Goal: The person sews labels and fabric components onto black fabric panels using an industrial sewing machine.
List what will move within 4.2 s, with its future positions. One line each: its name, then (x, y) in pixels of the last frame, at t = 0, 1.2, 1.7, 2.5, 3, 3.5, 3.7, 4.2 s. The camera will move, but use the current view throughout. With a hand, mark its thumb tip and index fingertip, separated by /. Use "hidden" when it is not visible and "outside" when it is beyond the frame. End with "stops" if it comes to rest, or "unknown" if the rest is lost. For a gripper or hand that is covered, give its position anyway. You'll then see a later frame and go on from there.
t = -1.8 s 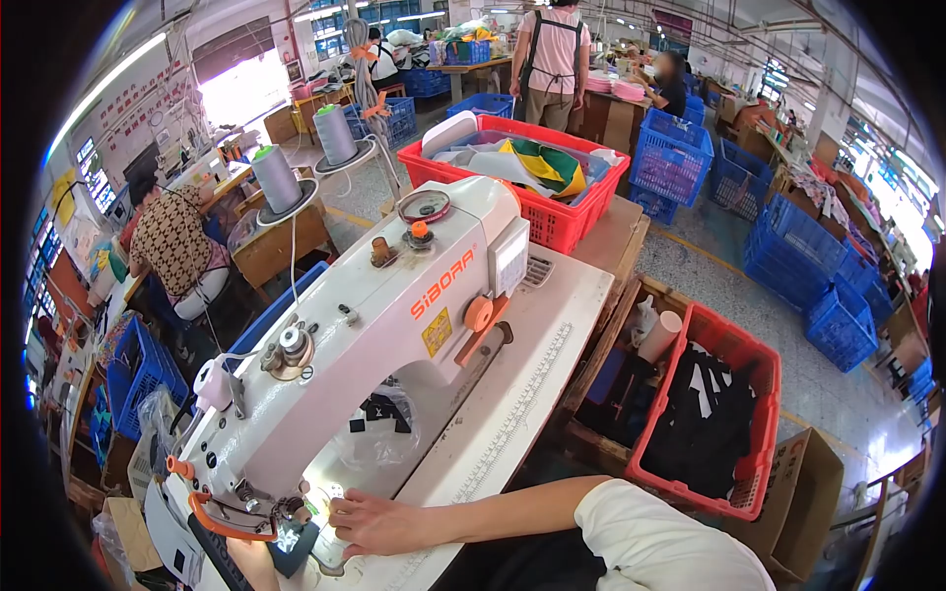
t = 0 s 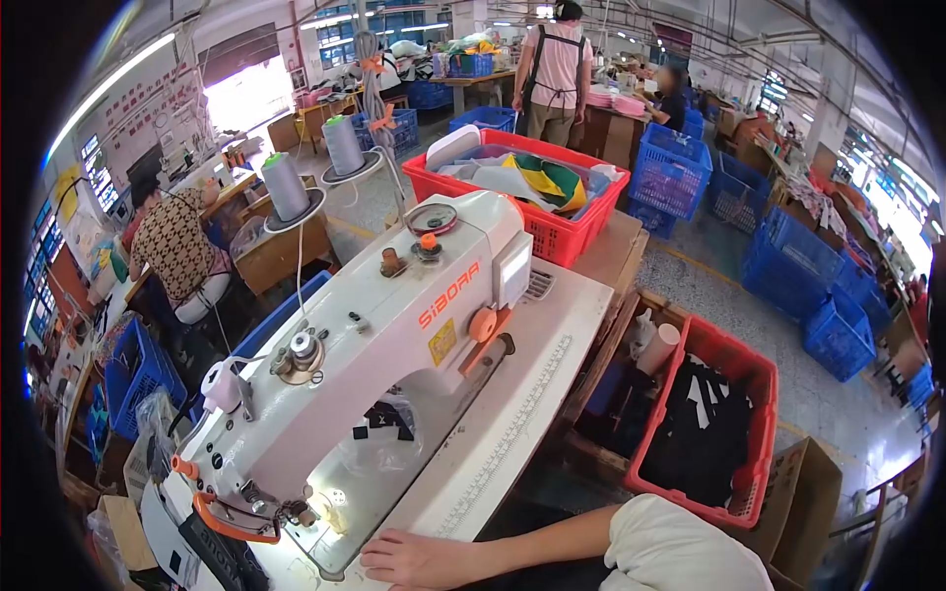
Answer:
black fabric panel with anon logo: hidden hidden hidden (322, 579) (322, 579) (322, 579) (322, 579) (350, 590)

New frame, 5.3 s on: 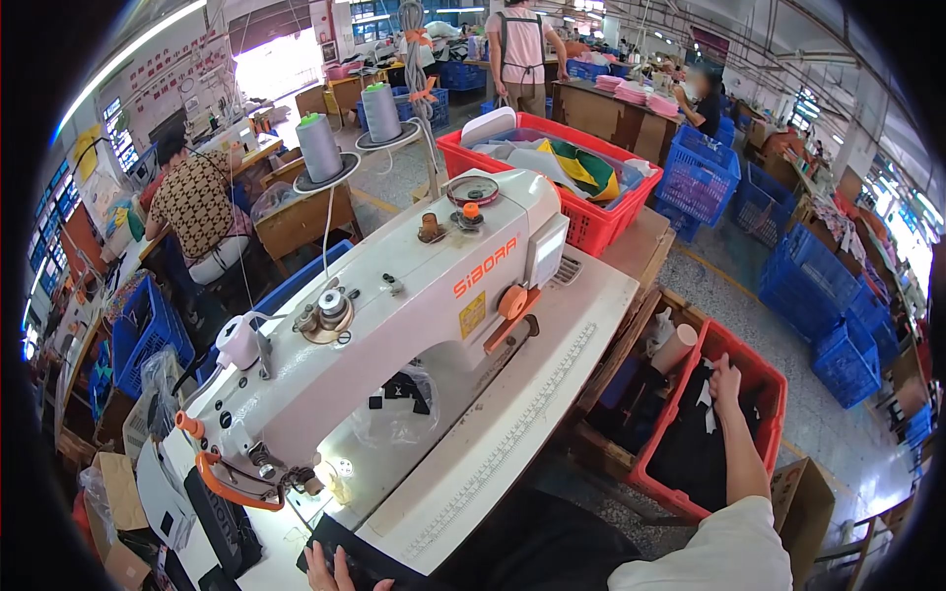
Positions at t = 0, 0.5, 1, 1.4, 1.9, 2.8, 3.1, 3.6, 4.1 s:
black fabric panel with anon logo: (355, 563) (359, 563) (355, 566) (355, 566) (351, 567) (346, 580) (349, 579) (345, 579) (334, 561)
black fabric strip: (715, 387) (629, 397) (454, 509) (405, 536) (359, 570) (366, 559) (369, 559) (367, 559) (360, 539)
left hand: (383, 579)/(340, 549) (388, 574)/(358, 550) (470, 583)/(448, 543) (444, 570)/(413, 532) (363, 557)/(385, 547) (319, 536)/(318, 534) (320, 525)/(317, 530) (315, 525)/(306, 532) (310, 495)/(307, 504)
right hand: (722, 355)/(714, 369) (626, 321)/(619, 350) (441, 471)/(418, 512) (382, 527)/(370, 527) (428, 580)/(408, 579) (421, 572)/(393, 574) (410, 567)/(388, 571) (426, 577)/(398, 576) (405, 559)/(387, 559)

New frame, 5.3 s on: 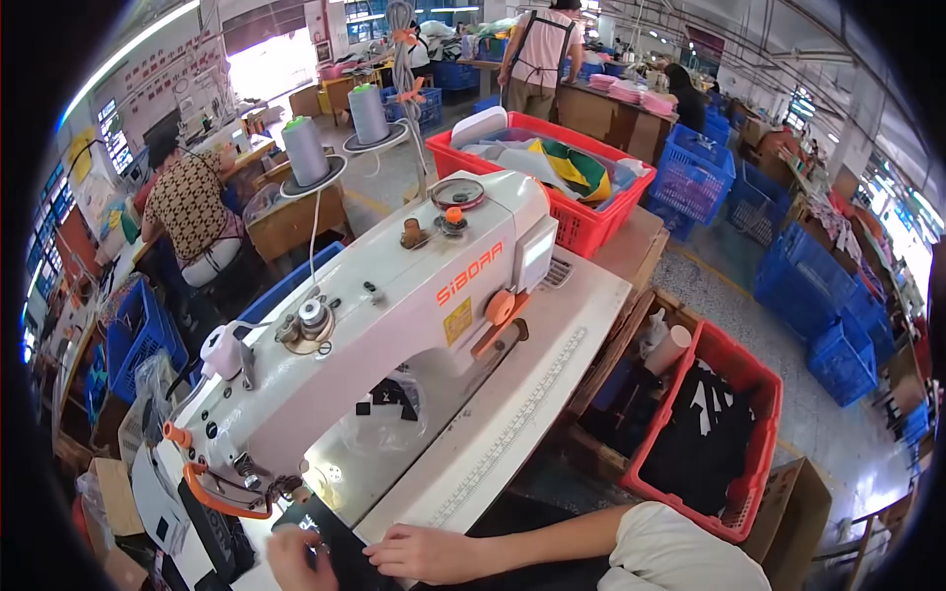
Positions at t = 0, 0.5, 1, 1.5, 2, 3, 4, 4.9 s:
black fabric panel with anon logo: (334, 550) (327, 553) (329, 558) (328, 558) (329, 560) (265, 502) (246, 486) (210, 524)
left hand: (321, 544)/(311, 536) outside/(389, 580) outside/(388, 583) outside/(389, 582) (291, 508)/(280, 497) (259, 489)/(234, 470) (312, 513)/(299, 497) (194, 530)/(183, 526)
right hand: (401, 574)/(386, 568) (439, 587)/(414, 582) (438, 589)/(410, 584) outside/(407, 584) outside/(400, 579) (352, 547)/(318, 509) (352, 541)/(322, 508) (351, 541)/(325, 514)

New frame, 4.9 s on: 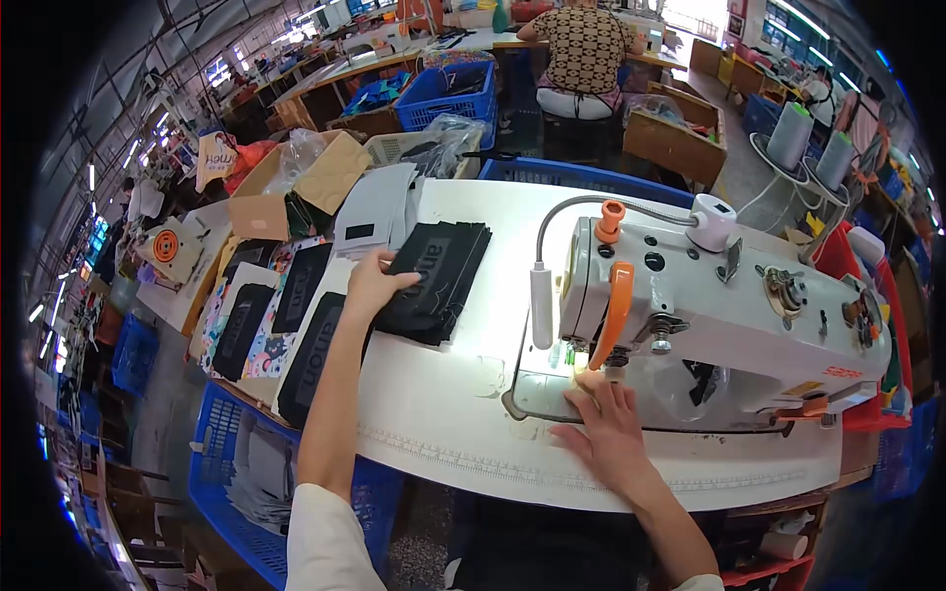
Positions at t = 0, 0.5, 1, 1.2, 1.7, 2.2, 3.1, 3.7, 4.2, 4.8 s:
black fabric panel with anon logo: (315, 359) (315, 359) (315, 359) (315, 359) (332, 352) (333, 352) (512, 438) hidden hidden (498, 455)
left hand: (403, 265)/(393, 251) (469, 282)/(467, 278) (463, 279)/(459, 271) (408, 316)/(396, 298) (348, 385)/(326, 369) (347, 393)/(335, 379) (539, 494)/(522, 489) unknown
right hand: (559, 430)/(573, 393) (558, 431)/(576, 397) (562, 429)/(577, 398) (654, 489)/(674, 461) outside outside outside unknown

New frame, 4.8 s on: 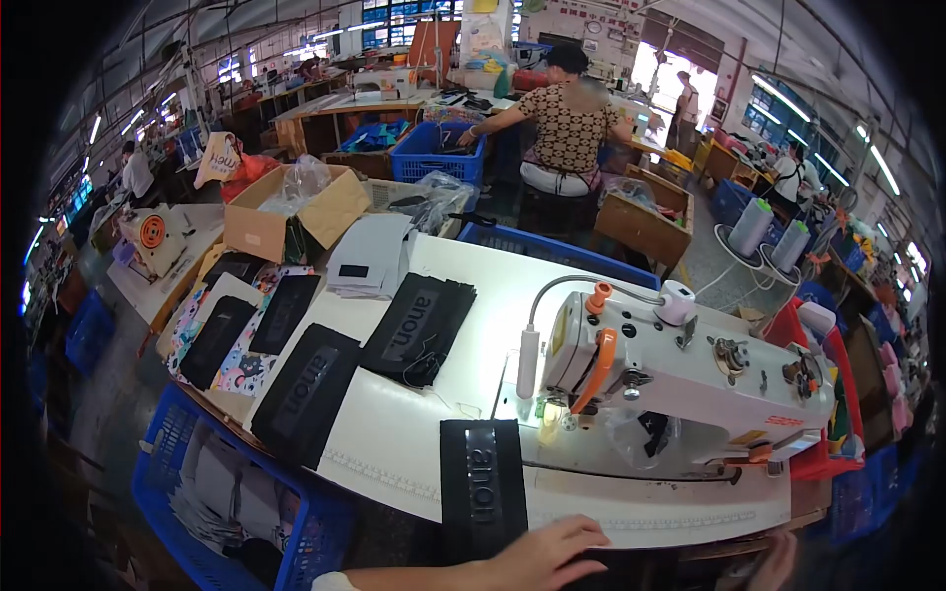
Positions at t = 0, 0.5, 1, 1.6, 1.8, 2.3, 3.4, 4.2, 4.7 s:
black fabric panel with anon logo: (483, 489) (483, 489) (492, 482) (494, 480) (494, 480) (496, 478) (503, 464) stops
black fabric strip: hidden (522, 500) (511, 480) (514, 480) (514, 480) (518, 479) (524, 467) stops
left hand: (599, 569)/(605, 540) (545, 517)/(544, 518) (497, 443)/(500, 441) (503, 418)/(492, 418) (504, 418)/(492, 419) (512, 416)/(501, 419) (528, 405)/(517, 405) (491, 518)/(517, 504) (491, 531)/(516, 516)
right hand: (775, 543)/(773, 537) (568, 511)/(562, 491) (535, 532)/(515, 510) (532, 521)/(520, 501) (532, 520)/(522, 502) (540, 525)/(525, 505) (533, 520)/(523, 490) (518, 547)/(520, 522) (516, 549)/(517, 530)

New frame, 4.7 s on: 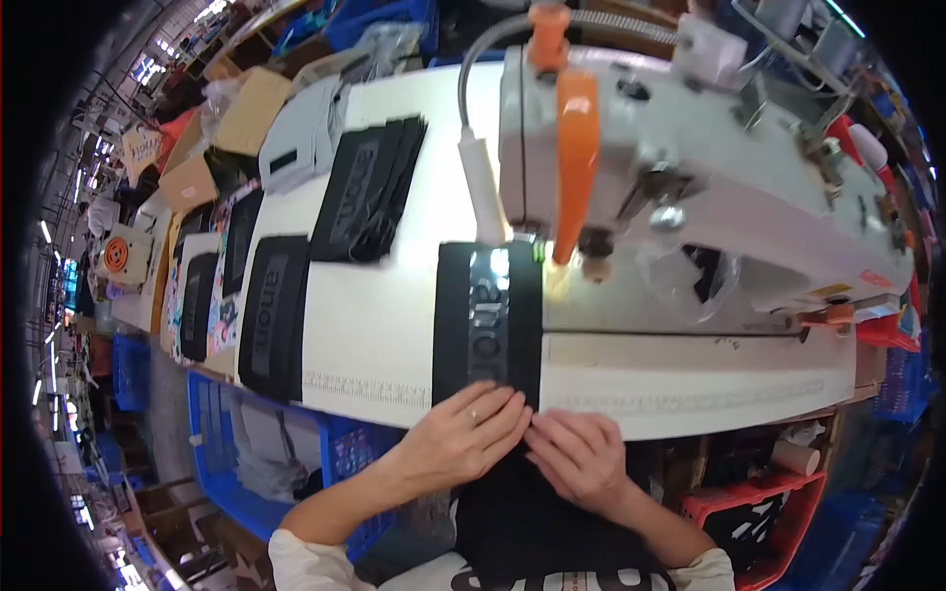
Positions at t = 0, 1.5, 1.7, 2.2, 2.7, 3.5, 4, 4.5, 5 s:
black fabric panel with anon logo: (488, 337) (484, 218) (485, 216) (473, 200) (470, 190) (490, 188) (361, 187) stops
left hand: (498, 440)/(526, 416) (505, 154)/(500, 154) (502, 152)/(498, 143) (507, 287)/(522, 267) (503, 281)/(522, 254) (468, 191)/(446, 178) (323, 219)/(292, 203) (287, 347)/(265, 330) (289, 345)/(271, 330)
right hand: (538, 453)/(532, 434) (528, 350)/(538, 289) (526, 350)/(539, 286) (521, 351)/(539, 283) (526, 351)/(541, 287) (529, 350)/(538, 298) (529, 369)/(539, 325) (405, 448)/(397, 435) (414, 476)/(396, 454)

